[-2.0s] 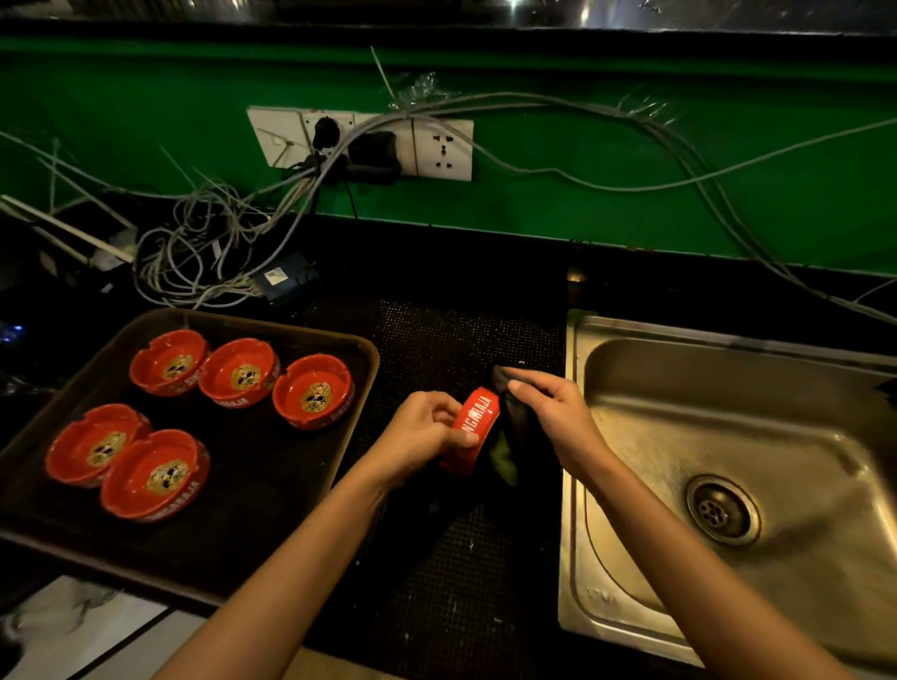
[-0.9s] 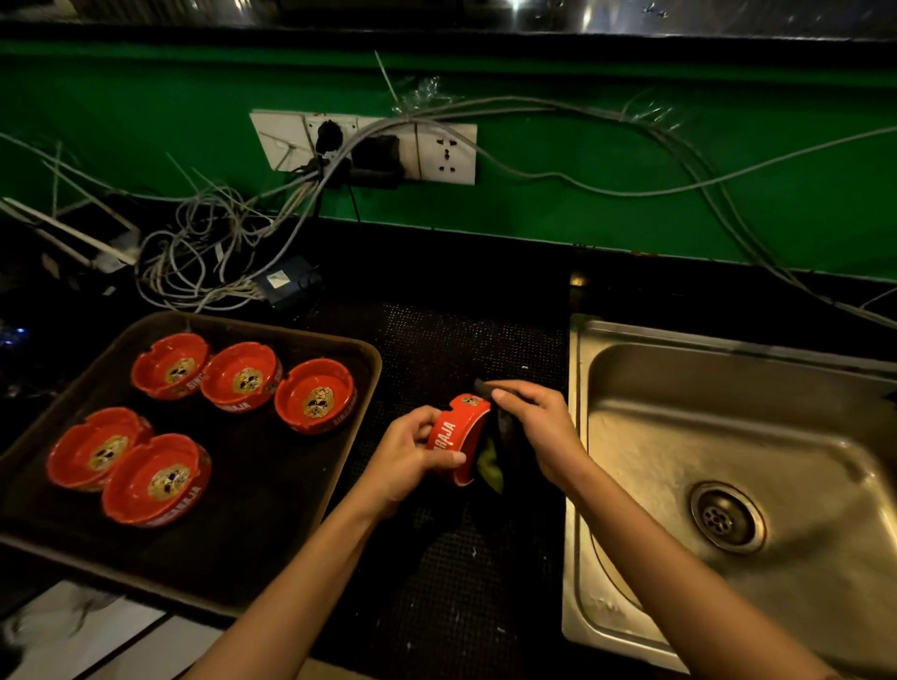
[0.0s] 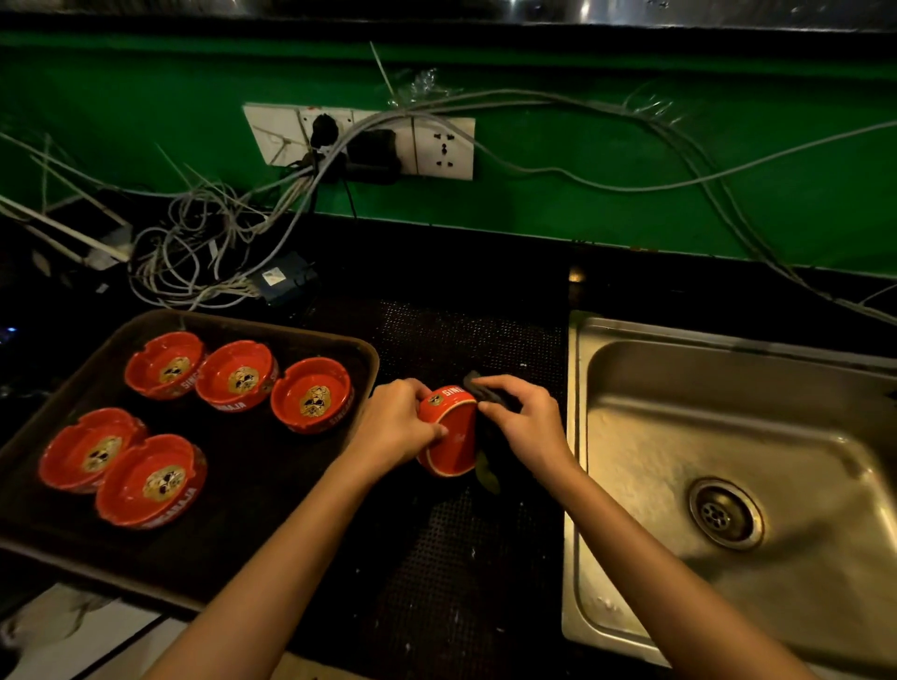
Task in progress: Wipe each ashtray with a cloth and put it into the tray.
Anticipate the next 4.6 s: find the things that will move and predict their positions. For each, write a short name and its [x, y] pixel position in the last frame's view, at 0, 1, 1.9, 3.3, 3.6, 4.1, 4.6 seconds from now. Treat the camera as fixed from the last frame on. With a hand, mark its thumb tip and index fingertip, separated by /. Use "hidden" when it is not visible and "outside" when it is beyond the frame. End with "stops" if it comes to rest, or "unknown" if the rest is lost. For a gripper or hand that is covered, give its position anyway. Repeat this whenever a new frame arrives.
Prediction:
red ashtray: [450, 430] [437, 452] [457, 434] [446, 427] [463, 428] stops
dark grey-green cloth: [489, 429] [475, 431] [490, 421] [500, 442] [531, 444] [525, 446] [520, 433]
left hand: [446, 431]/[432, 396] [450, 438]/[432, 388] [446, 411]/[446, 401] [417, 403]/[429, 399] [468, 439]/[471, 400] [474, 497]/[503, 457] [452, 434]/[453, 417]
right hand: [474, 404]/[466, 378] [465, 423]/[454, 398] [480, 432]/[484, 391] [497, 411]/[481, 392] [498, 381]/[484, 425] [501, 439]/[498, 425] [502, 430]/[497, 402]

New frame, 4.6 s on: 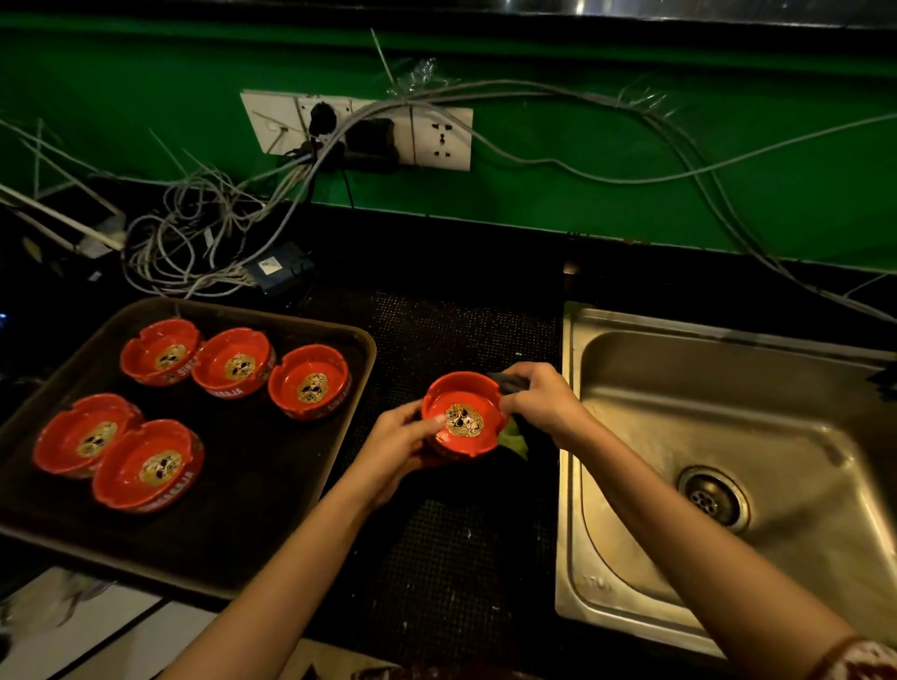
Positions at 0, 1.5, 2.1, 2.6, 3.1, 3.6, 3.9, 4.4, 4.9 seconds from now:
red ashtray: [464, 415] [470, 404] [456, 405] [450, 409] [452, 411] [453, 409] [458, 413] [432, 428] [358, 448]
dark grey-green cloth: [516, 418] [486, 423] [472, 419] [469, 418] [470, 418] [479, 401] [482, 404] [502, 404] [444, 462]
left hand: [449, 418]/[450, 402] [452, 391]/[435, 379] [431, 383]/[440, 398] [424, 390]/[437, 397] [426, 397]/[439, 390] [432, 398]/[444, 395] [437, 394]/[449, 391] [397, 408]/[398, 404] [318, 440]/[329, 445]
right hand: [498, 415]/[493, 388] [481, 438]/[473, 427] [476, 437]/[462, 428] [472, 447]/[456, 434] [479, 452]/[458, 442] [454, 441]/[425, 421] [487, 432]/[472, 414] [496, 405]/[487, 384] [418, 462]/[414, 445]

